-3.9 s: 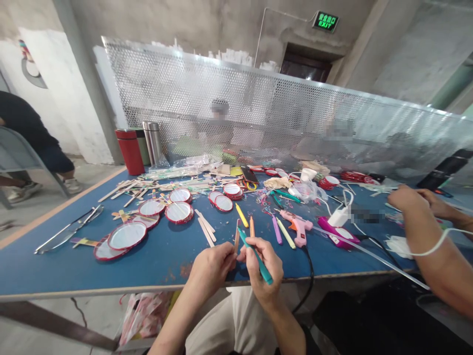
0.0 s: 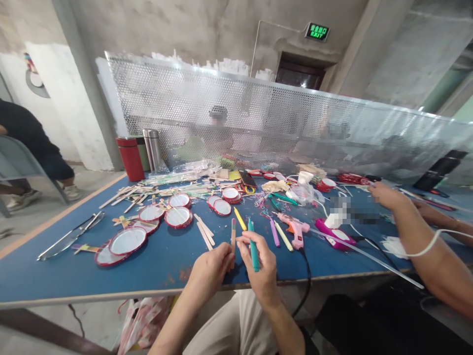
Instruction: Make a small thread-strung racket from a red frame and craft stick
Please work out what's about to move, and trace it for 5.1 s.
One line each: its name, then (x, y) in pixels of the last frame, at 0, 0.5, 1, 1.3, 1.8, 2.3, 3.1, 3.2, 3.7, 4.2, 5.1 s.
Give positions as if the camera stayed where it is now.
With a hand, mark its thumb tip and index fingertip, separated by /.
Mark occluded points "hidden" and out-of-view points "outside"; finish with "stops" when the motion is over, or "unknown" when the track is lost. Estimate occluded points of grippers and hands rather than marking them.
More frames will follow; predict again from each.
teal marker: (253, 246) (251, 244) (252, 239) (262, 228) stops
pale yellow marker: (283, 236) (283, 236) (283, 236) (283, 236) (283, 236) (277, 220) (269, 251) (267, 257) (259, 262) (258, 241) hidden
right hand: (241, 243)/(242, 235) (240, 244)/(239, 236) (246, 240)/(243, 231) (269, 230)/(257, 225) (283, 227)/(280, 221) (282, 227)/(280, 218) (258, 234)/(257, 237) (256, 236)/(254, 239) (249, 244)/(247, 247) (257, 236)/(250, 230) (242, 236)/(246, 235)

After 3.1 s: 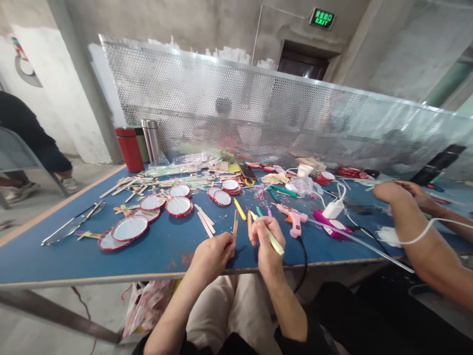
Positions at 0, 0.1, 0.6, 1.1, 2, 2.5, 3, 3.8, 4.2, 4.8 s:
pale yellow marker: (268, 235) (267, 240) (258, 244) (257, 228) hidden hidden (258, 223) stops
orange marker: (249, 221) (249, 221) (249, 221) (249, 221) (246, 226) (270, 232) (254, 240) stops
right hand: (258, 221)/(256, 225) (256, 223)/(253, 226) (249, 230)/(246, 234) (256, 224)/(249, 218) (241, 225)/(246, 224) (265, 227)/(261, 226) (247, 242)/(246, 238) stops

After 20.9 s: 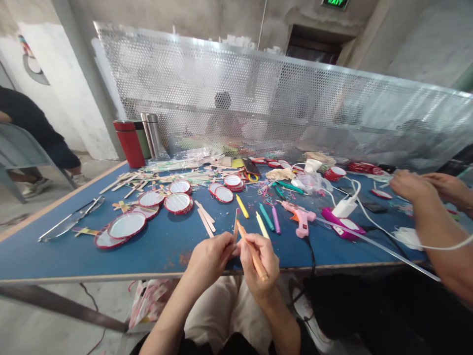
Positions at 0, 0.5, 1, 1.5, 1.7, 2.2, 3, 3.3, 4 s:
orange marker: (252, 250) (257, 252) (252, 254) (255, 255) (253, 254) (252, 253) (256, 237) (253, 235) (252, 233)
right hand: (245, 244)/(245, 239) (251, 246)/(250, 240) (246, 247)/(244, 242) (249, 247)/(246, 244) (247, 247)/(245, 243) (246, 246)/(244, 242) (244, 234)/(244, 227) (241, 234)/(241, 229) (242, 232)/(240, 226)

